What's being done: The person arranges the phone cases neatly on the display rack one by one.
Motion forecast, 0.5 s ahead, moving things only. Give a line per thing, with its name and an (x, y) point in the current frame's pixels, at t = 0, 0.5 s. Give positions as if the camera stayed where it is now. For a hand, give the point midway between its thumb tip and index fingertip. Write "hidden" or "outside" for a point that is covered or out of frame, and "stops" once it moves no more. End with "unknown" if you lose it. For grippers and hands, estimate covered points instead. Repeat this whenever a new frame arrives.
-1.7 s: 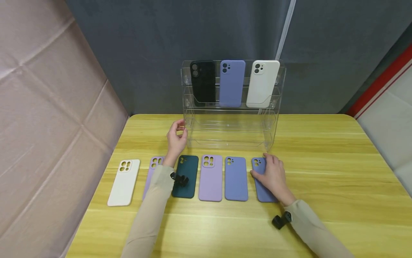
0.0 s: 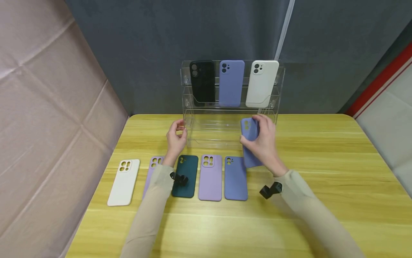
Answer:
blue phone case: (253, 143) (238, 128)
right hand: (248, 127) (233, 111)

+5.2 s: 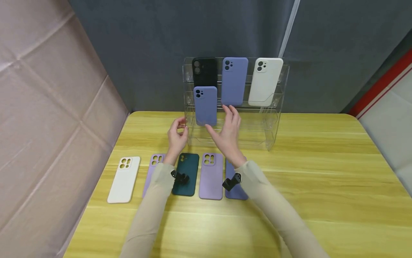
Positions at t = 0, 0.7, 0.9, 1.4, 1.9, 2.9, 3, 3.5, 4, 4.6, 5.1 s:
blue phone case: (236, 178) (236, 178) (236, 178) (236, 178) (237, 177) (240, 179) (241, 177) (241, 169) (242, 154) (236, 125) (234, 100)
right hand: (215, 115) (225, 141) (229, 148) (230, 158) (229, 159) (229, 162) (229, 161) (232, 153) (234, 137) (231, 105) (229, 81)

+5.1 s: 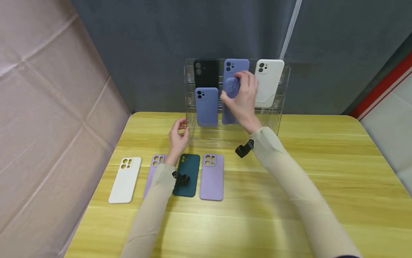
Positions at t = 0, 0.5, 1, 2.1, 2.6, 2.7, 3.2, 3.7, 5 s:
left hand: (187, 124) (187, 123) (186, 123) (186, 123) (187, 123) (187, 123) (186, 123) (181, 125) (134, 159)
right hand: (230, 83) (230, 85) (228, 90) (242, 98) (270, 107) (275, 110) (281, 121) stops

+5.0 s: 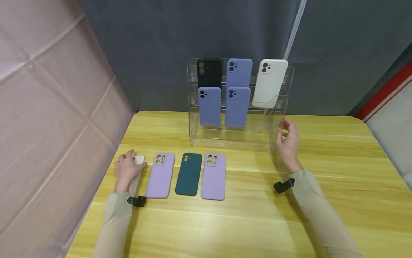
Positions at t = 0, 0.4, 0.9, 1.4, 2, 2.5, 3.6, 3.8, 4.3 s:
cream phone case with large camera cutouts: (128, 178) (129, 177) (129, 174) (141, 162) (165, 145) (199, 133) (262, 105) (269, 101) (275, 95)
left hand: (137, 157) (137, 159) (136, 154) (147, 141) (172, 124) (208, 112) (272, 82) (279, 79) (285, 72)

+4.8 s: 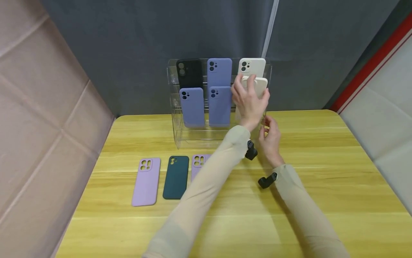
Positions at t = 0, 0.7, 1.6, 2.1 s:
left hand: (262, 81) (260, 87) (263, 87) (235, 101)

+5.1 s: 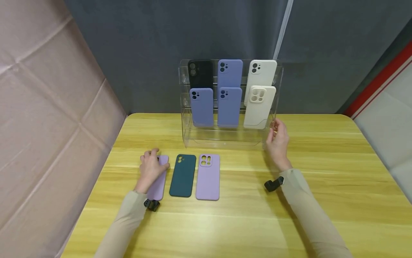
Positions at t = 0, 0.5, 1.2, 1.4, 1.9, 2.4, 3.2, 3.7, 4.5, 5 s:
lilac phone case: (156, 178) (155, 177) (161, 165) (167, 161) (175, 153) (186, 145) (200, 123) (201, 123) (200, 128) (201, 128)
left hand: (161, 158) (161, 157) (168, 145) (173, 141) (181, 135) (191, 126) (205, 108) (205, 108) (205, 115) (205, 114)

